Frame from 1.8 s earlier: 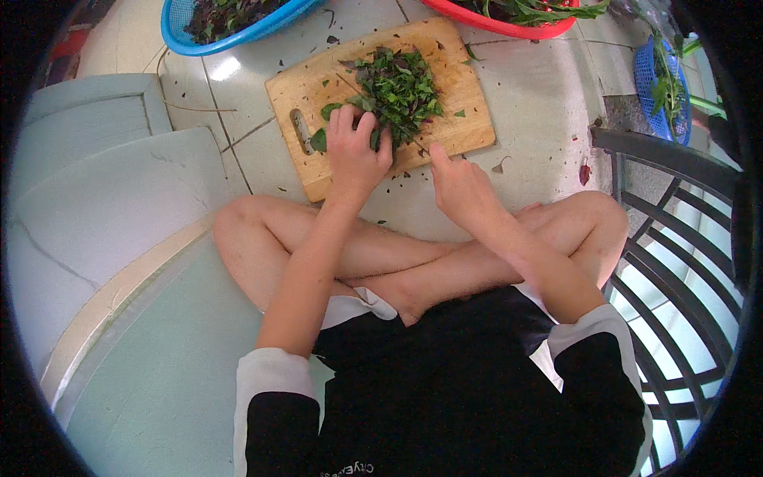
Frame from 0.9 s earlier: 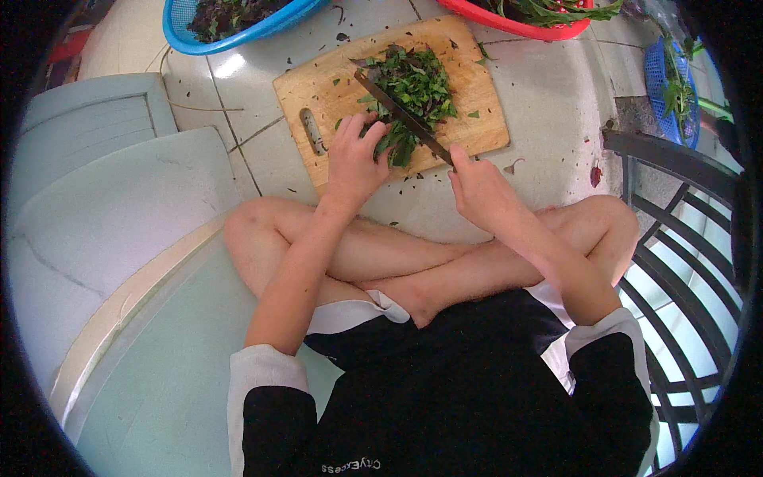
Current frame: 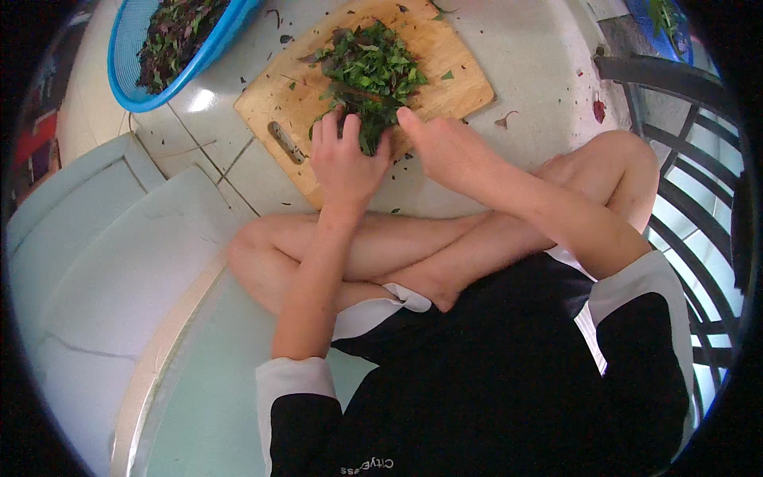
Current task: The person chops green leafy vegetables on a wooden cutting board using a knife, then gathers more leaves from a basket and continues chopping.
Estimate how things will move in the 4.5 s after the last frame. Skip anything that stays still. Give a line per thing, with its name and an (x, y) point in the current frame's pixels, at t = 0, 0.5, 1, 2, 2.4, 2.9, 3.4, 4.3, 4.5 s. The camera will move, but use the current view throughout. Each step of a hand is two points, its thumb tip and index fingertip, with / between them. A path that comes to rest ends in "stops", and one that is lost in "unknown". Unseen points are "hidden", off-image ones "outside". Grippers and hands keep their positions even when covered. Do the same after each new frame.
dark-bladed knife: (381, 105) (358, 108) (380, 108) (379, 103) (392, 100) (391, 108) (383, 113) stops
right hand: (419, 138)/(415, 125) (426, 142)/(411, 126) (428, 137)/(415, 120) (431, 136)/(425, 119) (438, 133)/(438, 113) (442, 126)/(458, 141) (430, 136)/(440, 137) (440, 142)/(436, 131) (436, 141)/(435, 130)

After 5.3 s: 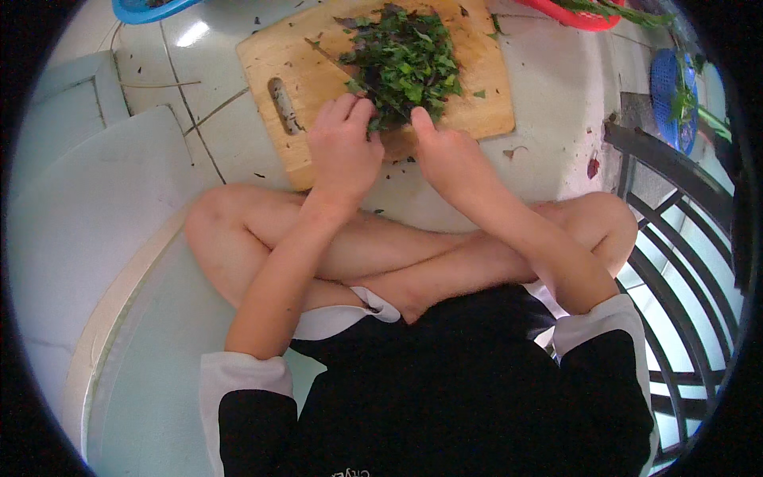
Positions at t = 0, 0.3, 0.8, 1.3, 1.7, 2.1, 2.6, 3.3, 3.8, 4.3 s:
dark-bladed knife: (379, 98) (384, 104) (381, 104) (388, 91) (389, 107) (381, 114) (380, 105) (399, 109) (392, 111) (381, 103)
left hand: (368, 130)/(370, 114) (371, 128)/(372, 113) (363, 130)/(365, 117) (371, 126)/(369, 110) (370, 123)/(365, 105) (366, 125)/(354, 110) (361, 125)/(353, 116) (374, 133)/(367, 121) (370, 132)/(365, 114) (363, 134)/(361, 118)
right hand: (426, 142)/(423, 121) (428, 145)/(423, 122) (423, 142)/(419, 119) (431, 131)/(431, 117) (435, 151)/(437, 142) (431, 160)/(426, 143) (432, 157)/(426, 137) (442, 158)/(440, 142) (435, 164)/(438, 150) (426, 155)/(424, 135)

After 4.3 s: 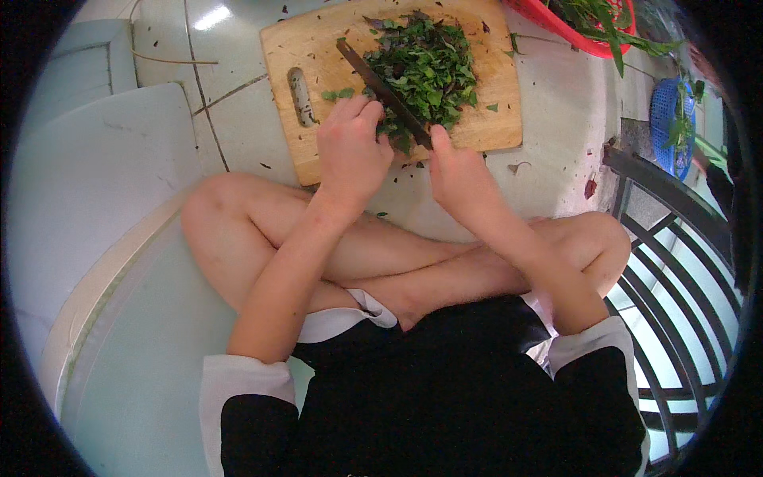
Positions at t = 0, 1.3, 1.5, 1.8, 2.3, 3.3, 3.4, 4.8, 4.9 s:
dark-bladed knife: (397, 107) (389, 92) (407, 113) (391, 97) (398, 106) (387, 107) (386, 104) (383, 104) (375, 82)
right hand: (435, 163)/(435, 143) (433, 149)/(427, 127) (444, 164)/(441, 139) (425, 146)/(423, 125) (436, 156)/(441, 142) (438, 174)/(404, 117) (439, 174)/(404, 116) (435, 165)/(395, 111) (428, 151)/(391, 94)

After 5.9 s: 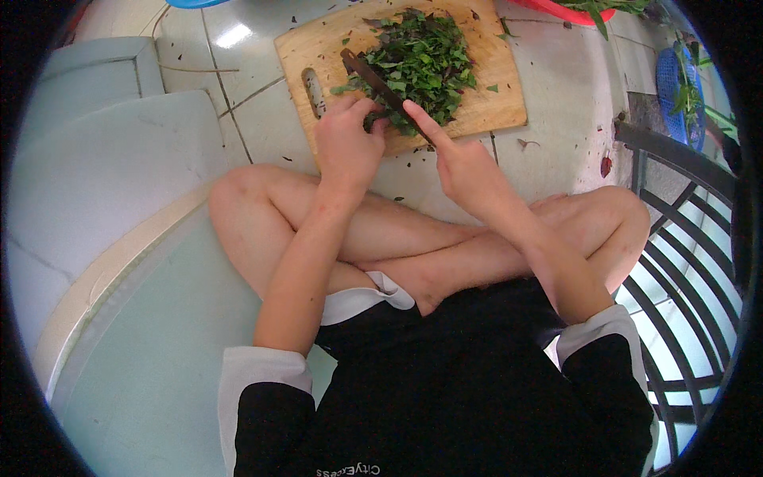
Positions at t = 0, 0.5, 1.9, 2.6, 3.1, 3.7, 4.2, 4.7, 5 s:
dark-bladed knife: (393, 101) (389, 102) (382, 102) (377, 91) (378, 102) (365, 107) (368, 98) (368, 93) (387, 106)
left hand: (378, 121)/(375, 110) (377, 122)/(368, 110) (369, 117)/(365, 108) (371, 117)/(365, 107) (370, 129)/(359, 106) (363, 128)/(361, 124) (364, 128)/(366, 121) (366, 127)/(367, 118) (374, 121)/(372, 116)
right hand: (443, 157)/(414, 99) (441, 164)/(406, 107) (432, 153)/(391, 107) (431, 137)/(391, 88) (428, 156)/(393, 103) (420, 171)/(377, 115) (420, 150)/(381, 103) (419, 145)/(380, 91) (441, 163)/(402, 110)

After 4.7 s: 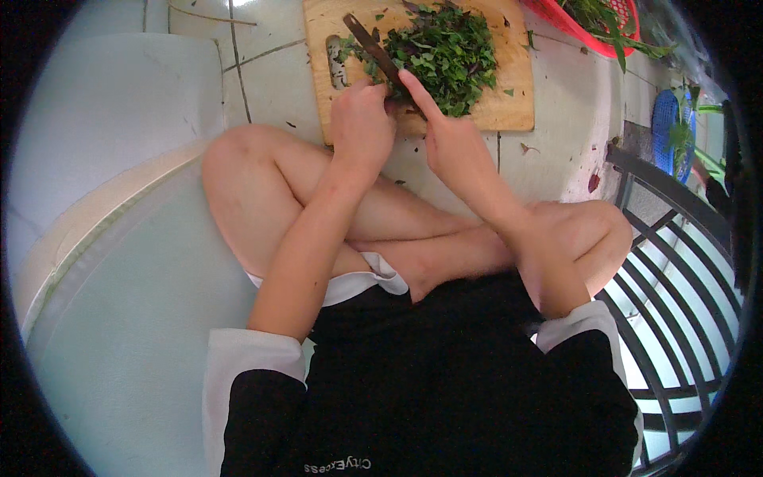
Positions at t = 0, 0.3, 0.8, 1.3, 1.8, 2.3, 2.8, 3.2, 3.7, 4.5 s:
dark-bladed knife: (392, 72) (406, 89) (395, 83) (410, 95) (388, 91) (412, 99) (412, 100) (398, 91) (399, 80) (403, 92)
bunch of green and purple leaves: (436, 64) (435, 67) (434, 70) (438, 67) (436, 83) (439, 69) (434, 65) (435, 68) (441, 64) (437, 61)
left hand: (380, 106)/(382, 97) (391, 101)/(389, 96) (383, 102)/(382, 98) (387, 97)/(380, 93) (385, 104)/(383, 97) (385, 99)/(382, 95) (393, 105)/(389, 104) (387, 106)/(388, 104) (396, 106)/(393, 100) (387, 96)/(386, 95)
right hand: (431, 133)/(407, 72) (447, 153)/(422, 96) (438, 142)/(406, 89) (453, 152)/(427, 96) (432, 140)/(393, 90) (460, 160)/(432, 106) (459, 160)/(429, 107) (445, 150)/(408, 100) (443, 137)/(412, 85) (443, 151)/(421, 91)

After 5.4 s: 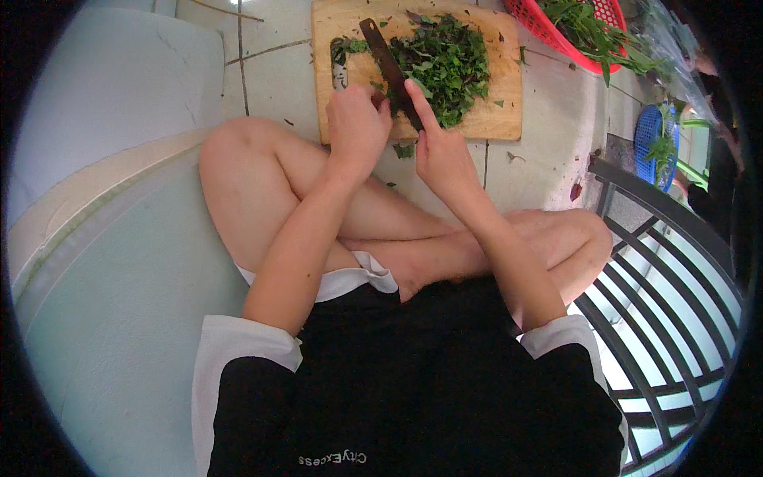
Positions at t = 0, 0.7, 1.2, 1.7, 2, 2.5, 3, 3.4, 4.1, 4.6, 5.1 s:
dark-bladed knife: (399, 86) (388, 85) (401, 82) (488, 72) (535, 77) (594, 111) (597, 116) (596, 111) (580, 82) (513, 85) (523, 67)
bunch of green and purple leaves: (438, 72) (433, 71) (435, 71) (434, 72) (434, 72) (434, 72) (434, 72) (434, 72) (456, 77) (483, 94) (483, 94)
left hand: (383, 100)/(380, 101) (387, 101)/(382, 106) (381, 94)/(377, 93) (336, 61)/(335, 43) (332, 60)/(328, 47) (356, 44)/(351, 36) (392, 142)/(375, 138) (418, 125)/(416, 114) (387, 31)/(367, 20) (307, 17)/(339, 10) (432, 19)/(475, 15)
right hand: (421, 137)/(415, 80) (415, 158)/(398, 99) (437, 150)/(427, 89) (503, 131)/(516, 75) (534, 128)/(564, 78) (583, 129)/(628, 91) (586, 131)/(631, 91) (587, 130)/(629, 90) (574, 120)/(587, 87) (521, 128)/(520, 108) (494, 130)/(497, 118)

